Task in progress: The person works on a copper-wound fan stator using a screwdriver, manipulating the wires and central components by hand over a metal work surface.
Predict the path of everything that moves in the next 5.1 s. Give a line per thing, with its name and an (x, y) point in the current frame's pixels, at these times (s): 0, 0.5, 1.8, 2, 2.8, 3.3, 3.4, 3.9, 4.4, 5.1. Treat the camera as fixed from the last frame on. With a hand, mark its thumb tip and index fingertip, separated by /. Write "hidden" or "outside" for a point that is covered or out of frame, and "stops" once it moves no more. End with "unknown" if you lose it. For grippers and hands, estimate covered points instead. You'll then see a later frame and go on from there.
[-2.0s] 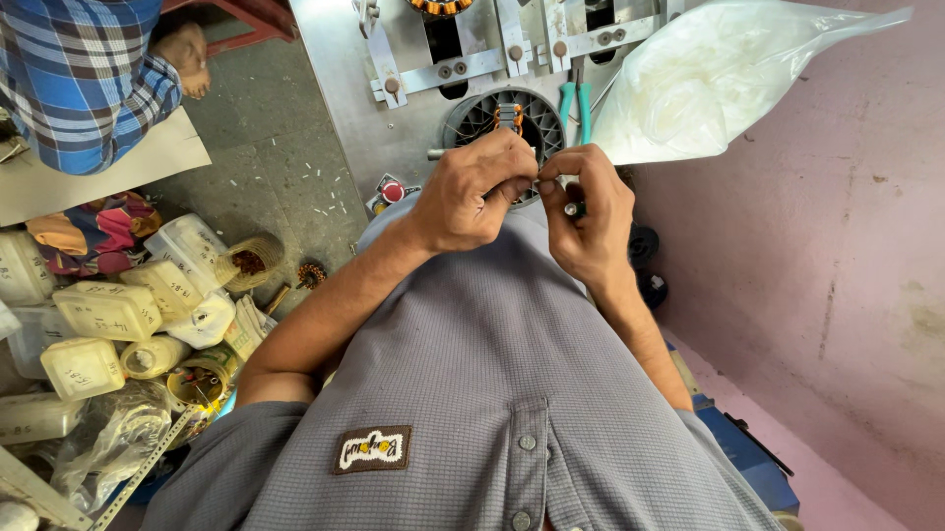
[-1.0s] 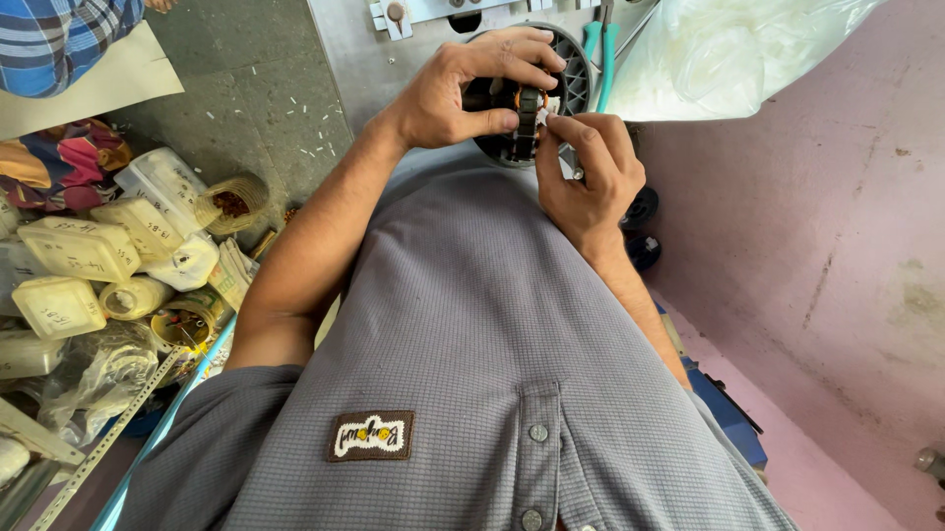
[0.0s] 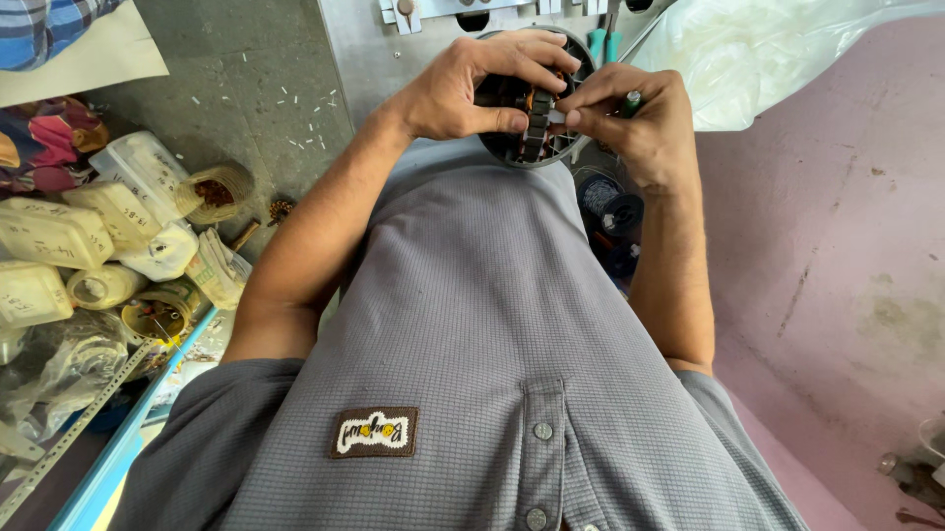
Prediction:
copper-wound fan stator: (540, 115) (543, 117) (574, 116) (573, 119) (574, 120) (574, 121) (574, 122) (563, 119) (542, 118) (539, 125)
green-handled screwdriver: (629, 103) (626, 90) (644, 148) (632, 144) (658, 149) (644, 159) (630, 159) (660, 148) (628, 152) (578, 162)
left hand: (528, 136)/(556, 93) (529, 136)/(560, 88) (583, 108)/(605, 82) (584, 107)/(605, 84) (588, 110)/(610, 85) (588, 109)/(609, 86) (587, 110)/(609, 85) (526, 151)/(583, 80) (548, 182)/(591, 53) (522, 124)/(555, 92)
right hand: (566, 118)/(570, 103) (558, 113)/(575, 99) (608, 135)/(675, 131) (603, 127)/(659, 121) (624, 134)/(708, 137) (611, 139)/(673, 153) (605, 138)/(658, 154) (633, 138)/(695, 140) (595, 142)/(658, 138) (562, 152)/(602, 173)

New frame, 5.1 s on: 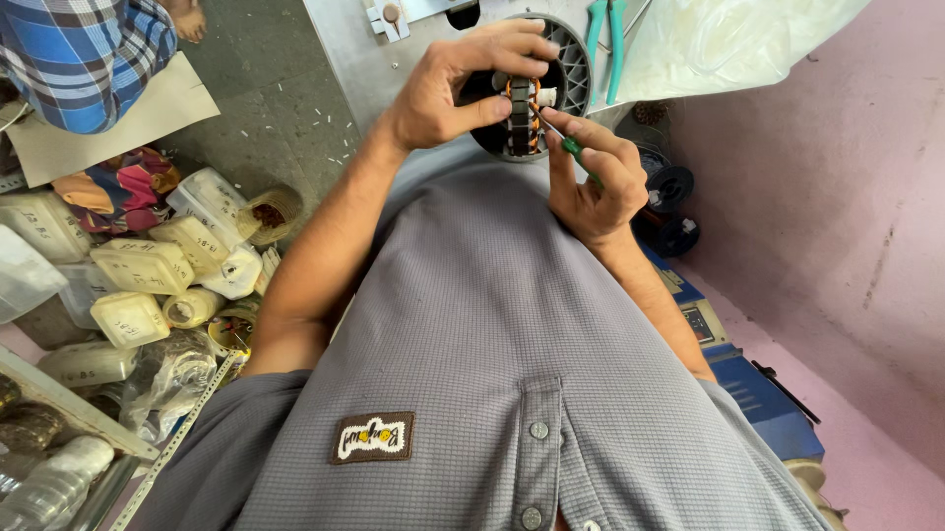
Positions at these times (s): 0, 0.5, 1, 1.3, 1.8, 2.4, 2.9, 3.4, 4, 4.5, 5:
copper-wound fan stator: (521, 111) (524, 109) (526, 105) (527, 106) (520, 105) (523, 104) (521, 106) (528, 102) (530, 91) (530, 91) (514, 104)
green-handled screwdriver: (567, 143) (589, 107) (602, 48) (573, 110) (720, 25) (727, 27) (737, 60) (640, 126) (607, 144) (601, 124) (581, 138)
small white insulation strip: hidden hidden hidden hidden hidden hidden hidden (582, 90) (545, 112) (550, 97) (536, 105)
left hand: (506, 111)/(535, 73) (511, 108)/(533, 79) (522, 105)/(541, 59) (523, 100)/(542, 56) (515, 92)/(537, 54) (514, 92)/(537, 51) (512, 96)/(535, 55) (544, 101)/(547, 67) (539, 102)/(539, 106) (532, 98)/(532, 83) (494, 113)/(534, 61)
right hand: (551, 135)/(590, 151) (568, 104)/(617, 88) (568, 59)/outside (550, 92)/(589, 61) (715, 13)/(700, 14) (713, 16)/outside (729, 23)/(733, 2) (597, 105)/(607, 93) (556, 116)/(566, 111) (565, 101)/(574, 85) (542, 113)/(548, 101)

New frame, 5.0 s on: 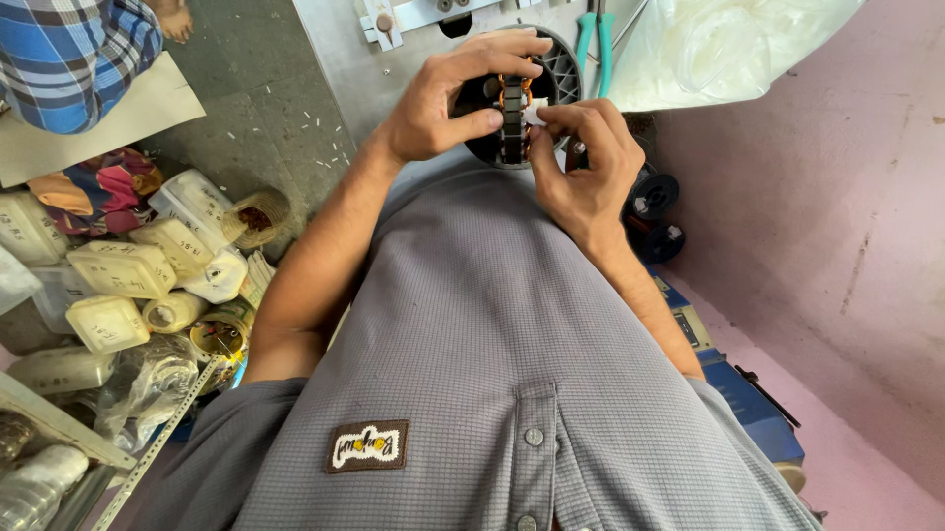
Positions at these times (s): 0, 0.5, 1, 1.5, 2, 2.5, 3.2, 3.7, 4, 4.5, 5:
green-handled screwdriver: (579, 149) (566, 162) (560, 153) (555, 132) (588, 94) (601, 92) (593, 86) (628, 85) (637, 90) (621, 100) (568, 146)
left hand: (494, 123)/(533, 74) (510, 125)/(529, 91) (510, 121)/(530, 93) (511, 118)/(527, 88) (509, 119)/(527, 90) (510, 139)/(531, 83) (505, 141)/(533, 85) (501, 113)/(534, 75) (495, 108)/(532, 67) (533, 166)/(541, 43) (516, 124)/(535, 39)
right hand: (540, 124)/(547, 113) (540, 126)/(545, 123) (539, 121)/(538, 117) (532, 121)/(536, 111) (536, 122)/(544, 106) (545, 123)/(549, 105) (534, 117)/(549, 100) (630, 78)/(654, 36) (642, 79)/(672, 61) (587, 103)/(663, 72) (551, 136)/(595, 162)

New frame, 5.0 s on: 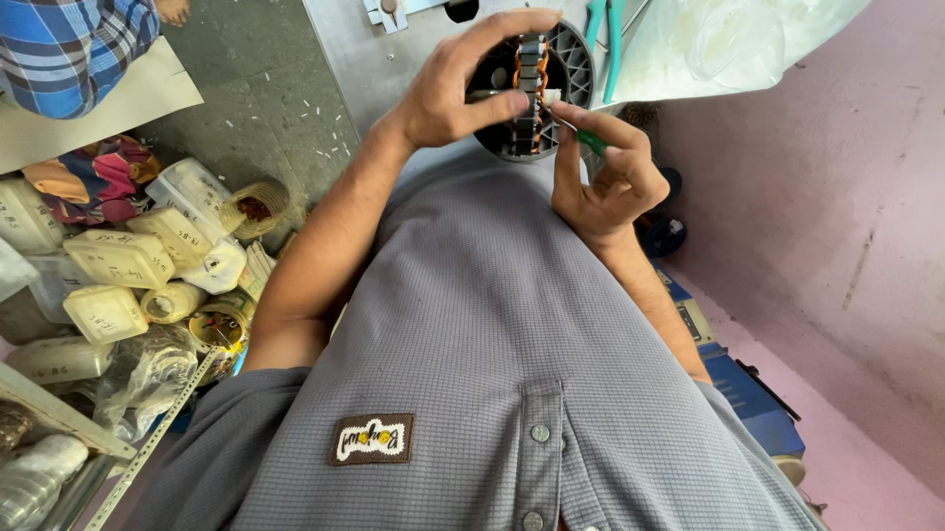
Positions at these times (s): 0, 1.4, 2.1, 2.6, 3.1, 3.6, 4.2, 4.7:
copper-wound fan stator: (529, 96) (545, 112) (530, 94) (527, 83) (523, 85) (521, 93) (516, 100) (526, 104)
green-handled screwdriver: (582, 136) (622, 56) (663, 43) (504, 124) (372, 190) (405, 159) (585, 162) (733, 51)
left hand: (527, 113)/(549, 24) (542, 106)/(562, 66) (515, 15)/outside (513, 9)/outside (507, 9)/outside outside (533, 94)/outside (536, 167)/(559, 48)
right hand: (563, 126)/(610, 153) (594, 74)/(637, 43) (637, 24)/(608, 29) (320, 281)/(260, 265) (328, 284)/(278, 289) (341, 266)/(323, 263) (531, 132)/(537, 120) (709, 23)/(714, 16)

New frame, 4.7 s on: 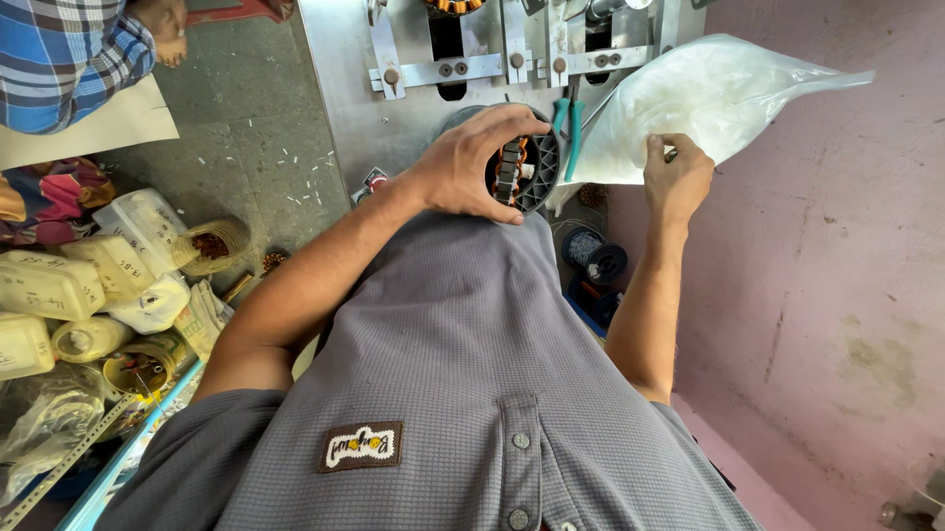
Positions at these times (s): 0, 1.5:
green-handled screwdriver: (669, 152) (598, 213)
left hand: (514, 221)/(542, 129) (536, 177)/(530, 167)
right hand: (652, 129)/(655, 125) (547, 179)/(556, 173)

